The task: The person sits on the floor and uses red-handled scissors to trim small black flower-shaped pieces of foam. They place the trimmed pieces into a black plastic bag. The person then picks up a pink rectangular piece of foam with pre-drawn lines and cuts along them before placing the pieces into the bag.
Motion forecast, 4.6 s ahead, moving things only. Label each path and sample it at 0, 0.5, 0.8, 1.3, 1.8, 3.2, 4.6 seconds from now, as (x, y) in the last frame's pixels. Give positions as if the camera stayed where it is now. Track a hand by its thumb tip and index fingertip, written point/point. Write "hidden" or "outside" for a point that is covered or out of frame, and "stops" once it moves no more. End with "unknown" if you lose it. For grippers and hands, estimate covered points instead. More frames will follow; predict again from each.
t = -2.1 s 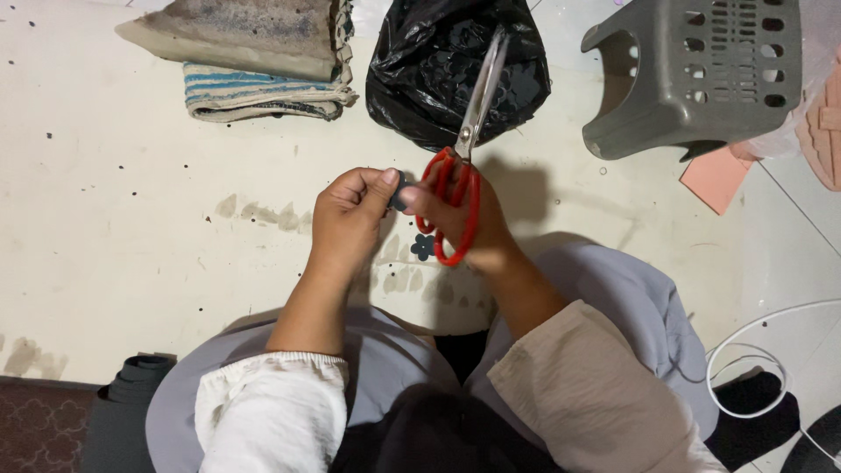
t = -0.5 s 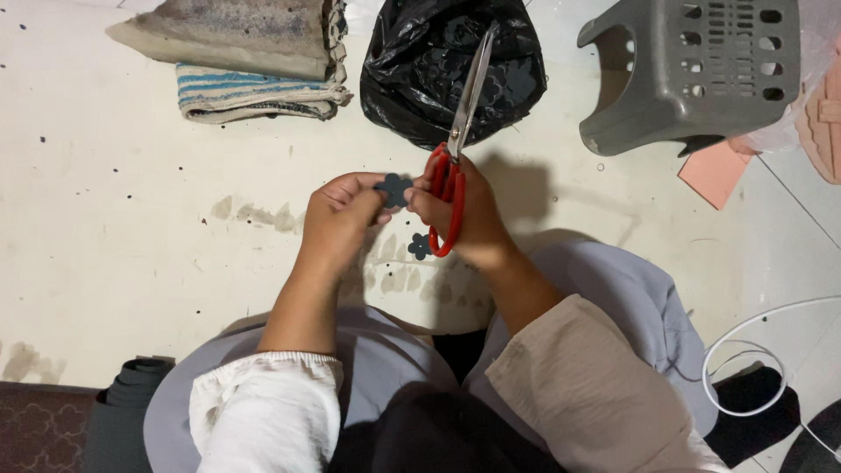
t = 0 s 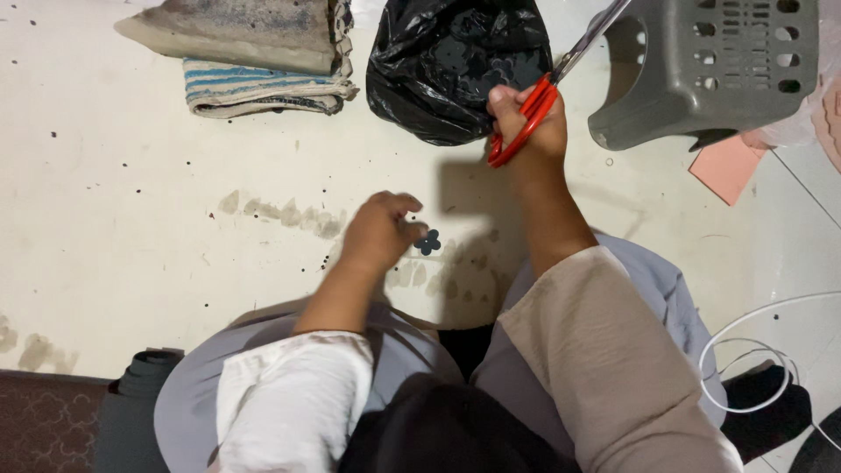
black foam flower: (428, 242) (431, 261) (408, 248) (419, 283) (415, 258) (400, 259) (322, 220)
red-handled scissors: (549, 84) (452, 183) (488, 220) (475, 219) (486, 199) (475, 196) (396, 217)
left hand: (423, 230)/(417, 210) (426, 250)/(424, 239) (398, 239)/(393, 218) (400, 262)/(397, 242) (407, 246)/(410, 241) (393, 242)/(398, 234) (329, 214)/(334, 218)
right hand: (497, 94)/(518, 96) (428, 212)/(445, 183) (484, 226)/(472, 216) (428, 256)/(451, 239) (427, 241)/(445, 220) (414, 227)/(427, 228) (394, 254)/(413, 200)

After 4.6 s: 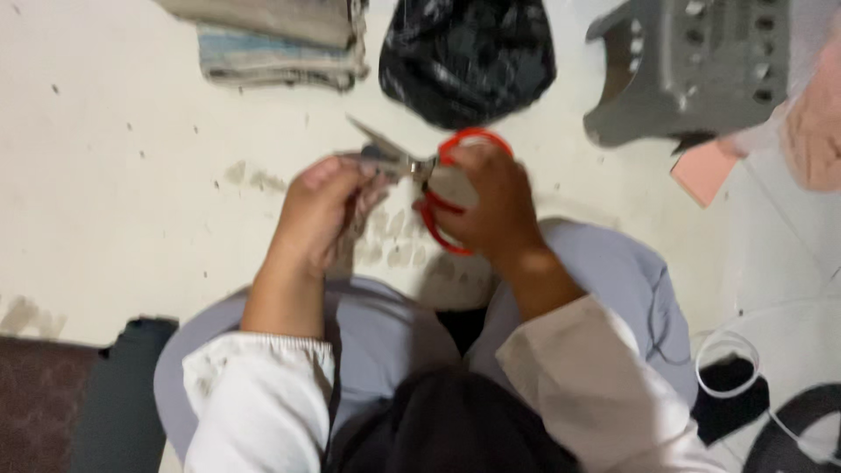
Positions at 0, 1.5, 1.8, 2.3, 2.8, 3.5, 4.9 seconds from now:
black foam flower: (373, 158) (419, 171) (402, 151) (375, 136) (386, 142) (388, 155) (425, 149)
red-handled scissors: (428, 171) (472, 146) (438, 169) (419, 161) (432, 168) (437, 152) (480, 126)
left hand: (363, 167)/(367, 171) (422, 188)/(420, 178) (393, 168)/(394, 161) (364, 163)/(366, 151) (373, 154)/(379, 153) (378, 155)/(386, 154) (415, 154)/(418, 153)
right hand: (422, 207)/(448, 154) (441, 174)/(450, 168) (419, 197)/(435, 166) (408, 196)/(440, 158) (421, 184)/(433, 167) (413, 164)/(424, 172) (444, 151)/(448, 147)

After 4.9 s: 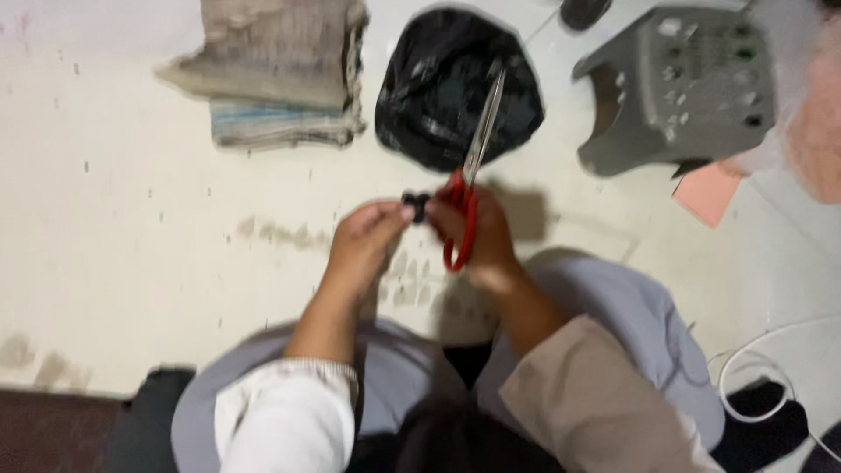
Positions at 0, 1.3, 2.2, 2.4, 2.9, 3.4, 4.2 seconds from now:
black foam flower: (415, 206) (422, 214) (377, 186) (381, 190) (393, 196) (394, 196) (414, 215)
red-handled scissors: (467, 181) (468, 182) (428, 210) (431, 206) (438, 207) (437, 206) (463, 183)
left hand: (406, 212)/(409, 209) (414, 227)/(408, 211) (375, 202)/(376, 198) (378, 204)/(381, 199) (390, 209)/(395, 204) (390, 208)/(391, 201) (408, 224)/(407, 208)
right hand: (433, 207)/(438, 202) (431, 208)/(439, 201) (409, 246)/(443, 200) (416, 245)/(450, 195) (425, 240)/(455, 195) (424, 234)/(456, 195) (432, 216)/(444, 206)

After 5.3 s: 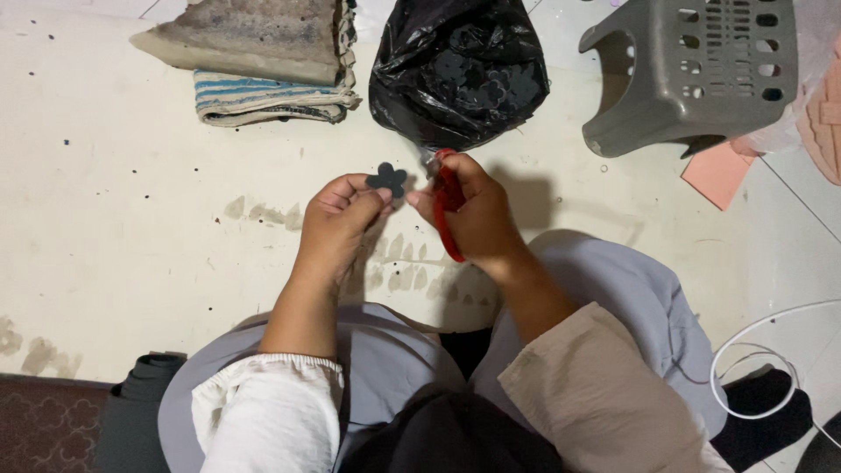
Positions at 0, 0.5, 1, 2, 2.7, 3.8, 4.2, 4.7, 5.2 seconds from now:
black foam flower: (386, 180) (371, 175) (378, 168) (380, 167) (430, 165) hidden hidden hidden hidden
red-handled scissors: (436, 168) (427, 187) (426, 184) (426, 208) (446, 260) stops
black plastic bag: (457, 72) (457, 72) (457, 72) (457, 72) (457, 72) (419, 169) (427, 171) (415, 161) (420, 165)
left hand: (382, 194)/(383, 188) (367, 188)/(369, 187) (372, 185)/(376, 183) (375, 174)/(376, 172) (405, 195)/(405, 182) (347, 162)/(366, 160) (384, 183)/(387, 177) (327, 192)/(327, 174) (348, 201)/(328, 191)
right hand: (411, 199)/(427, 171) (419, 218)/(446, 176) (424, 205)/(450, 170) (435, 223)/(450, 213) (436, 165)/(436, 161) (429, 206)/(431, 196) (401, 180)/(394, 159) (461, 121)/(459, 122) (414, 217)/(418, 149)

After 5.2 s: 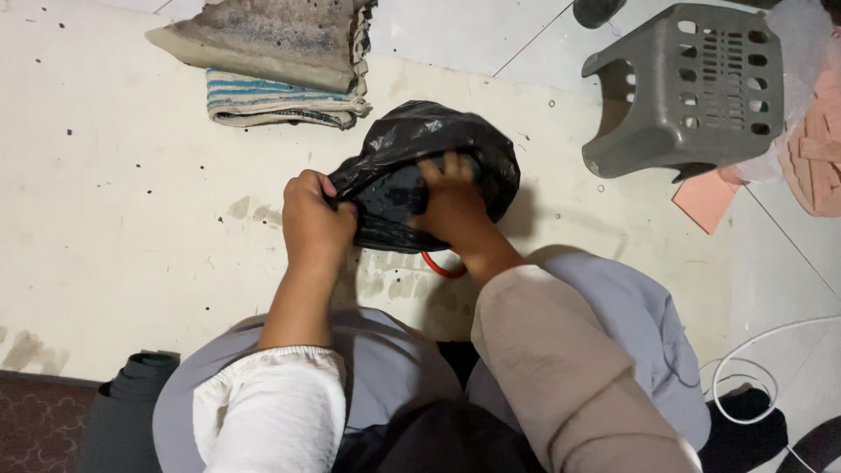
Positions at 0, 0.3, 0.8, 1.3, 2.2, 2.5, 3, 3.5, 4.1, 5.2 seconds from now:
black plastic bag: (420, 175) (419, 181) (430, 187) (442, 200) (398, 358) (367, 335) (444, 327) (419, 309) (399, 301) (403, 298)
left hand: (347, 206)/(328, 194) (337, 224)/(337, 194) (332, 247)/(300, 222) (373, 256)/(376, 235) (195, 360)/(183, 351) (248, 324)/(255, 290) (465, 286)/(453, 208) (427, 272)/(399, 182) (409, 243)/(402, 245) (399, 269)/(423, 259)
right hand: (410, 226)/(418, 158) (424, 180)/(441, 160) (482, 208)/(500, 163) (499, 228)/(537, 170) outside outside (511, 272)/(491, 257) (424, 222)/(430, 215) (409, 287)/(419, 273) (455, 305)/(474, 294)

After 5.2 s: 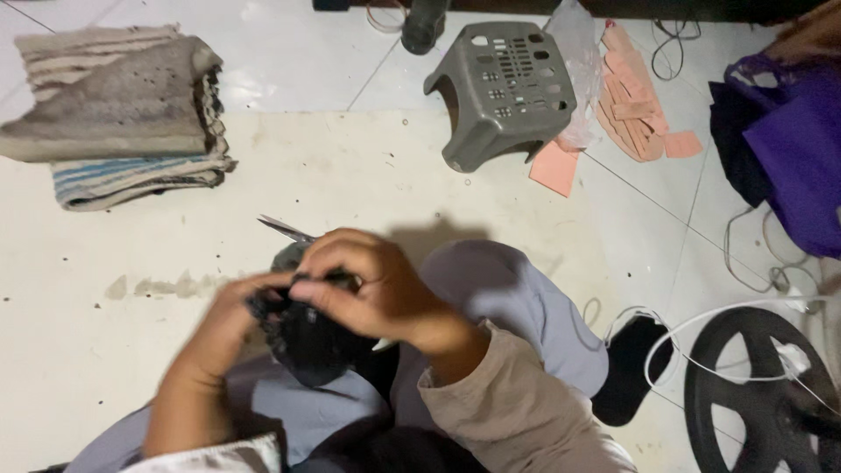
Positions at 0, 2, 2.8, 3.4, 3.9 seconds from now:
black plastic bag: (313, 328) (62, 272) stops
gray plastic stool: (502, 91) (372, 78) (358, 58) stops
pink rectangular foam sheet: (555, 168) (555, 168) (555, 154) (624, 139) (337, 161)
left hand: (276, 292)/(301, 278) (261, 263)/(201, 211) (325, 269)/(276, 230) (326, 261)/(282, 224) (267, 238)/(258, 201)
right hand: (300, 296)/(315, 282) (377, 119)/(392, 123) (525, 157)/(576, 165) (586, 158)/(603, 158) (359, 225)/(352, 203)

